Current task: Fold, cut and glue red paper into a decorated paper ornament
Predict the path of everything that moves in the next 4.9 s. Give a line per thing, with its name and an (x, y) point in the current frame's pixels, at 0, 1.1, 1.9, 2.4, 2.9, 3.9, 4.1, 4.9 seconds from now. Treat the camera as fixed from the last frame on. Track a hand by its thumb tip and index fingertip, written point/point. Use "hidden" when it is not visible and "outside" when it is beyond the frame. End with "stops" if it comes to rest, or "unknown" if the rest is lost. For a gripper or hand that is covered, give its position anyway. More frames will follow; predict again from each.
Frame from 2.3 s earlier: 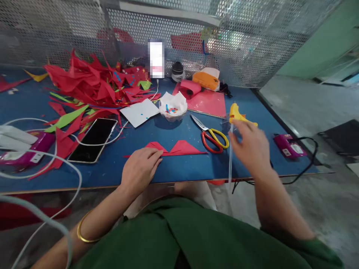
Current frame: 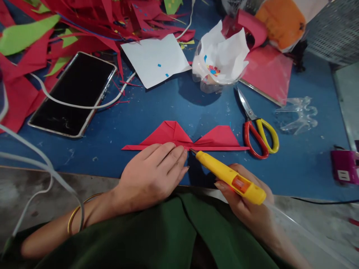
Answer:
yellow hot glue gun: (233, 179) (232, 180) (254, 186) (278, 185) (267, 180) (289, 193) (260, 188) (183, 177)
left hand: (186, 165)/(187, 153) (185, 166)/(187, 154) (185, 164)/(187, 153) (186, 163)/(187, 152) (184, 162)/(188, 152) (186, 162)/(189, 153) (175, 165)/(181, 156) (137, 173)/(143, 162)
right hand: (216, 178)/(224, 184) (212, 180)/(226, 185) (230, 184)/(238, 189) (257, 182)/(264, 191) (250, 178)/(257, 186) (260, 189)/(250, 186) (233, 186)/(230, 184) (165, 182)/(182, 184)

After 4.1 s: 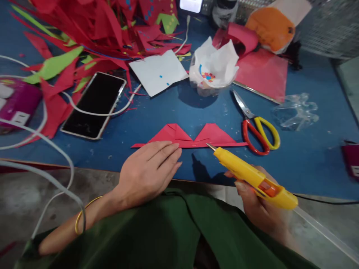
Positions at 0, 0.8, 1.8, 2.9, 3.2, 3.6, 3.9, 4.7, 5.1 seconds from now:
yellow hot glue gun: (257, 179) (186, 170) (187, 172) (261, 151) (333, 107) (315, 105) (319, 111) stops
folded red paper ornament: (191, 140) (191, 140) (191, 140) (184, 138) (187, 135) stops
left hand: (176, 161)/(181, 153) (143, 169)/(148, 159) (143, 169)/(146, 159) (139, 162)/(146, 157) (135, 159)/(145, 153) (137, 155)/(148, 154) (138, 152)/(148, 151) (138, 147)/(143, 142) (181, 171)/(181, 146)
right hand: (231, 179)/(230, 179) (167, 174)/(182, 177) (167, 176)/(183, 179) (255, 161)/(241, 156) (315, 114)/(316, 111) (314, 111)/(320, 105) (260, 133)/(261, 124) (206, 137)/(198, 134) (208, 137)/(196, 134)

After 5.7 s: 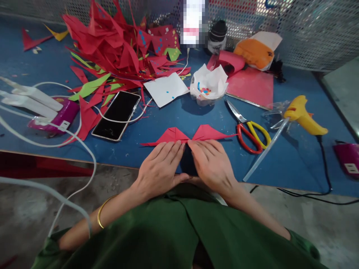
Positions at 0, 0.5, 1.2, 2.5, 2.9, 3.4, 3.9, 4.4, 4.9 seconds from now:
left hand: (190, 172)/(184, 146) (195, 177)/(186, 144) (176, 170)/(164, 142) (189, 165)/(192, 147) (194, 168)/(192, 145) (194, 168)/(192, 146) (194, 168)/(193, 145) (194, 169)/(192, 146) (179, 170)/(170, 145)
right hand: (195, 153)/(188, 143) (205, 154)/(203, 140) (219, 151)/(224, 137) (193, 161)/(193, 143) (212, 154)/(214, 138) (215, 151)/(222, 136) (215, 151)/(232, 135) (204, 158)/(209, 140) (210, 157)/(214, 140)

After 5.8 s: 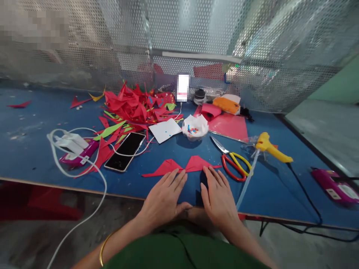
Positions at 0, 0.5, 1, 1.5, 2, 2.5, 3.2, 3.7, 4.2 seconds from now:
left hand: (193, 205)/(187, 176) (191, 206)/(189, 173) (190, 204)/(187, 174) (184, 203)/(182, 172) (162, 186)/(155, 167) (192, 202)/(190, 174) (191, 200)/(187, 175) (179, 195)/(177, 173) (170, 175)/(171, 169)
right hand: (203, 183)/(203, 168) (189, 185)/(185, 170) (204, 180)/(206, 166) (206, 180)/(209, 166) (206, 180)/(209, 167) (206, 179)/(209, 165) (197, 181)/(199, 167) (205, 177)/(210, 164) (210, 173)/(206, 168)

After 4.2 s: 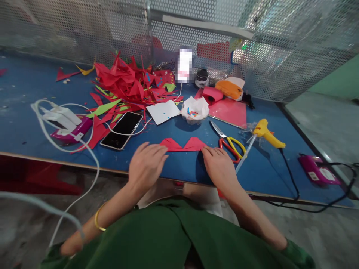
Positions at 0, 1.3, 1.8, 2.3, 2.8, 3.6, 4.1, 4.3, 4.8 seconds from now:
folded red paper ornament: (183, 146) (189, 150) (181, 147) (180, 144) stops
left hand: (166, 154)/(168, 149) (185, 150)/(190, 150) (178, 167)/(181, 168) (178, 161)/(177, 164) (177, 158)/(176, 163) (181, 172)/(182, 161) (178, 177)/(184, 164) (179, 179)/(184, 164) (182, 180)/(182, 163)
right hand: (206, 155)/(202, 151) (203, 165)/(194, 162) (188, 167)/(184, 165) (188, 161)/(187, 163) (187, 160)/(189, 162) (193, 160)/(191, 155) (188, 177)/(184, 161) (189, 179)/(185, 160) (187, 177)/(183, 163)

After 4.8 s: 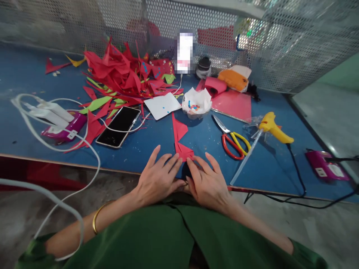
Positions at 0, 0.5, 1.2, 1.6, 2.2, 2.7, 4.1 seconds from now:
folded red paper ornament: (180, 140) (179, 137) (179, 141) (181, 144) (203, 160) (194, 147) (193, 141)
left hand: (184, 178)/(184, 160) (181, 173)/(183, 160) (171, 152)/(173, 147) (185, 135)/(183, 136) (195, 142)/(199, 150) (191, 169)/(192, 166) (191, 166)/(197, 162)
right hand: (189, 176)/(185, 160) (188, 164)/(181, 155) (179, 130)/(183, 126) (189, 130)/(192, 126) (211, 161)/(201, 157) (204, 168)/(194, 160) (200, 160)/(202, 162)

